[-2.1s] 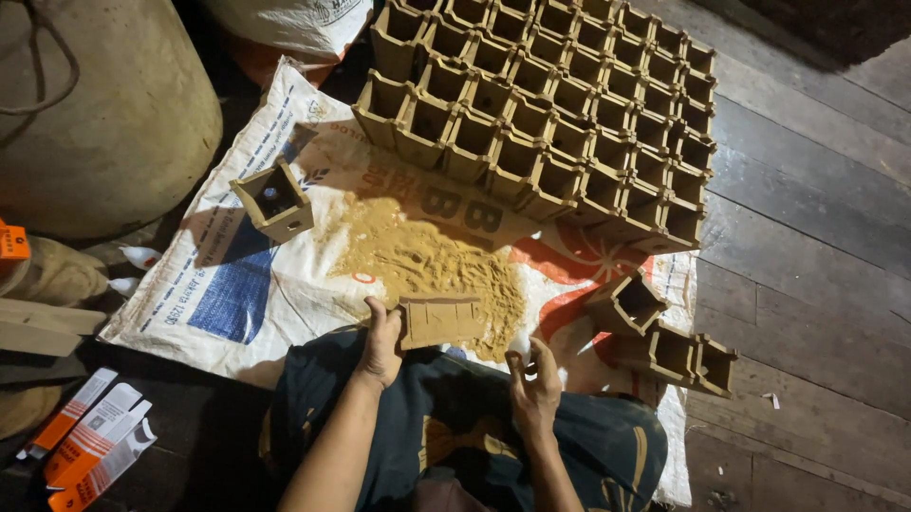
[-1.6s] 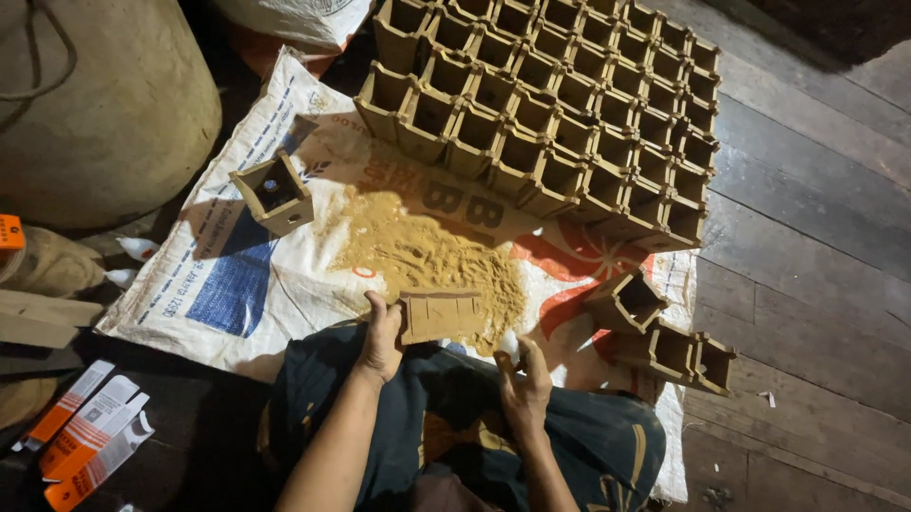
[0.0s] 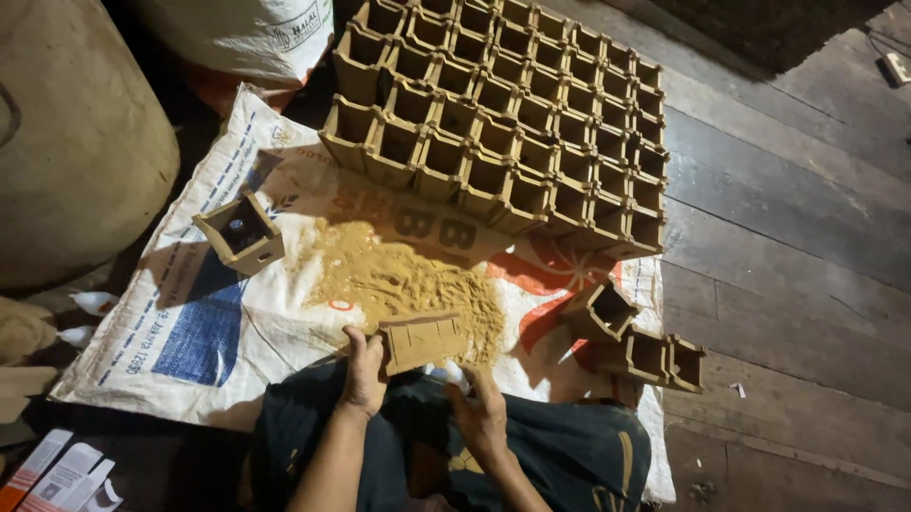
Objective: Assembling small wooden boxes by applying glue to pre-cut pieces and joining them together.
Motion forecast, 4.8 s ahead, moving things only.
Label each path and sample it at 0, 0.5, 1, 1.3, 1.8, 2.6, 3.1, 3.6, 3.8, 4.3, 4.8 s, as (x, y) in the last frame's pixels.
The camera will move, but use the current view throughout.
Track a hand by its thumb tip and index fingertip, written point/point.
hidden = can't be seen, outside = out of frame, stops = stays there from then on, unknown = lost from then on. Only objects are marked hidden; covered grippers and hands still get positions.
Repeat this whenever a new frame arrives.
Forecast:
small white glue bottle: (454, 374) (456, 371) (460, 375) (460, 376) (458, 378) (432, 396) (428, 398) (424, 400) stops
left hand: (345, 327)/(408, 318) (348, 327)/(393, 323) (348, 327)/(410, 317) (349, 327)/(412, 316) (350, 326)/(413, 316) (362, 326)/(391, 331) (363, 326)/(383, 327) (364, 327)/(381, 326) (363, 325)/(385, 328) stops
right hand: (451, 385)/(460, 369) (449, 380)/(459, 365) (453, 387)/(460, 373) (455, 389)/(463, 374) (454, 388)/(461, 372) (430, 404)/(434, 386) (425, 404)/(428, 386) (420, 405)/(424, 390) stops

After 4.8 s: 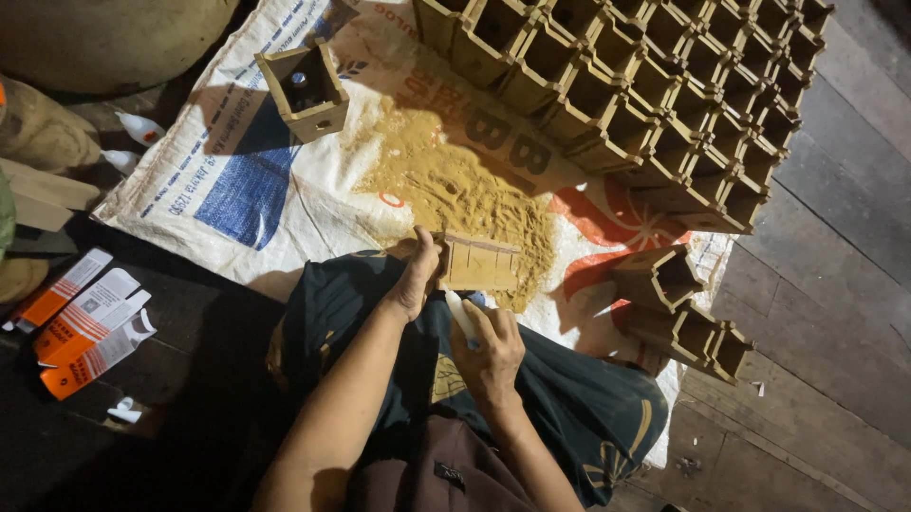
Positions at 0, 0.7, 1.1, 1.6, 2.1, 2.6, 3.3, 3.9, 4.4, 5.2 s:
small white glue bottle: (461, 314) (458, 314) (459, 314) (461, 315) (467, 315) (477, 317) (485, 316) (493, 316) (499, 318) (509, 318)
left hand: (420, 224)/(437, 234) (423, 226)/(433, 233) (426, 226)/(433, 233) (419, 223)/(439, 239) (419, 223)/(444, 242) (433, 212)/(467, 237) (416, 225)/(467, 250) (424, 214)/(468, 260) (422, 219)/(472, 259) (429, 220)/(470, 245)
right hand: (458, 318)/(463, 306) (458, 317)/(462, 307) (460, 318)/(462, 308) (463, 318)/(466, 308) (467, 319)/(472, 309) (475, 320)/(480, 310) (485, 320)/(491, 311) (493, 320)/(498, 312) (498, 322)/(505, 315) (503, 323)/(513, 319)

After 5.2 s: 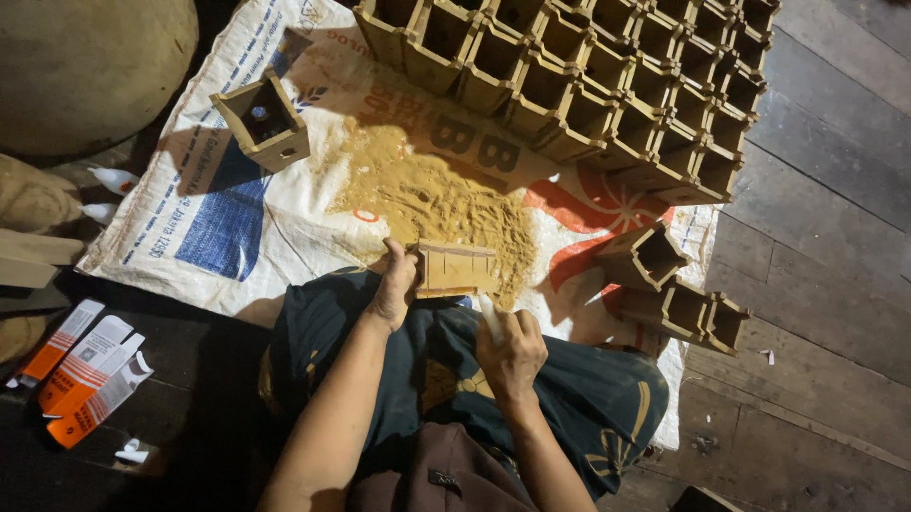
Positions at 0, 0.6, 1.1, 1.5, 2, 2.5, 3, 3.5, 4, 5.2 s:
small wooden box with grooved sides: (454, 270) (454, 270) (454, 270) (466, 270) (412, 231) (384, 203) (387, 199) (393, 212) (429, 262) (464, 294)
small white glue bottle: (491, 317) (498, 317) (505, 316) (532, 301) (547, 292) (542, 296) (547, 293) (555, 298) stops
left hand: (391, 231)/(440, 250) (386, 232)/(445, 254) (386, 238)/(436, 262) (403, 221)/(452, 253) (402, 238)/(384, 238) (405, 233)/(404, 204) (398, 236)/(402, 201) (410, 243)/(401, 222) (408, 251)/(410, 246) (383, 247)/(410, 267)
right hand: (486, 323)/(496, 317) (494, 320)/(503, 317) (499, 319)/(509, 314) (527, 309)/(544, 299) (546, 300)/(559, 292) (544, 302)/(554, 295) (539, 306)/(570, 288) (550, 312)/(594, 300) (504, 305)/(518, 289) (494, 309)/(505, 322)

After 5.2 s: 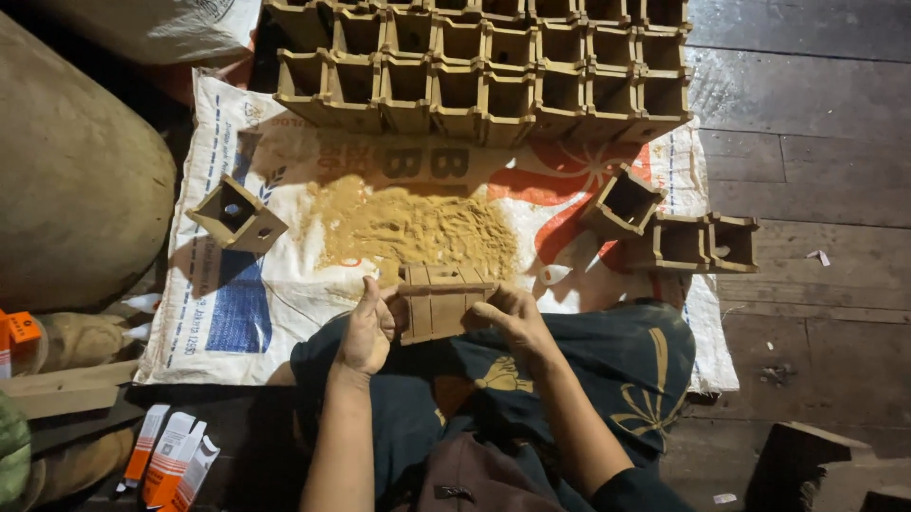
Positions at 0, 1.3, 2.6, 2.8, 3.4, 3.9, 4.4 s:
small wooden box with grooved sides: (444, 302) (391, 257) (426, 275) (425, 274) (424, 275) (391, 262) (407, 266)
left hand: (364, 283)/(401, 292) (355, 257)/(354, 252) (387, 258)/(394, 259) (385, 258)/(393, 259) (385, 262)/(391, 263) (354, 256)/(367, 249) (371, 254)/(374, 254)
right hand: (461, 307)/(477, 315) (452, 271)/(450, 261) (450, 298)/(469, 274) (455, 288)/(470, 270) (447, 289)/(468, 261) (479, 278)/(470, 259) (466, 271)/(471, 272)

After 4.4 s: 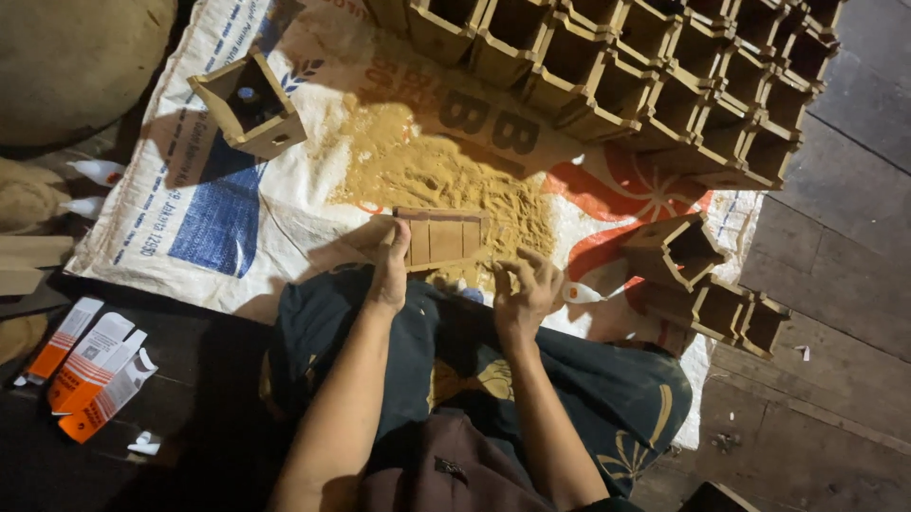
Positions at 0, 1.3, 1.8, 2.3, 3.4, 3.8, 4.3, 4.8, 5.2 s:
small wooden box with grooved sides: (440, 239) (428, 228) (437, 230) (437, 233) (441, 235) (416, 214) (422, 220) (438, 230) (444, 232)
left hand: (410, 216)/(402, 209) (389, 213)/(397, 197) (397, 208)/(397, 196) (407, 209)/(411, 199) (406, 214)/(412, 202) (369, 212)/(378, 194) (372, 214)/(378, 199) (396, 211)/(414, 197) (404, 212)/(433, 196)
right hand: (497, 263)/(502, 267) (491, 253)/(511, 232) (485, 226)/(491, 229) (450, 263)/(450, 251) (440, 282)/(441, 263) (491, 251)/(501, 229) (481, 224)/(479, 216) (431, 265)/(434, 250) (417, 281)/(421, 257)

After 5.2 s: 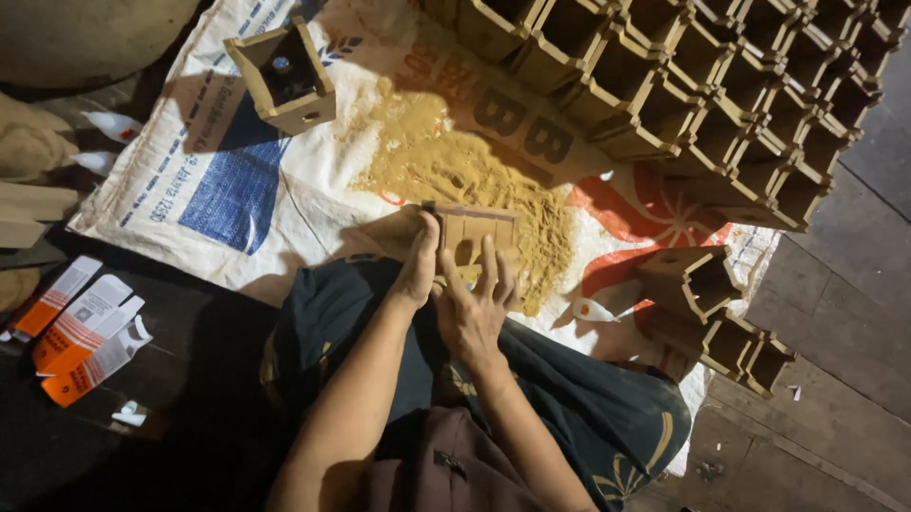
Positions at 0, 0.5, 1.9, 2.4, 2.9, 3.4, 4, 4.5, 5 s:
left hand: (436, 214)/(462, 198) (434, 208)/(450, 198) (404, 207)/(429, 199) (420, 213)/(452, 200) (424, 213)/(465, 198) (425, 223)/(454, 210) (425, 220)/(451, 209) (423, 223)/(446, 216) (424, 221)/(447, 241)
right hand: (432, 282)/(441, 258) (440, 288)/(448, 260) (472, 253)/(474, 259) (451, 280)/(445, 264) (449, 284)/(445, 262) (468, 295)/(469, 275) (449, 298)/(452, 275) (471, 294)/(476, 273) (462, 296)/(474, 267)

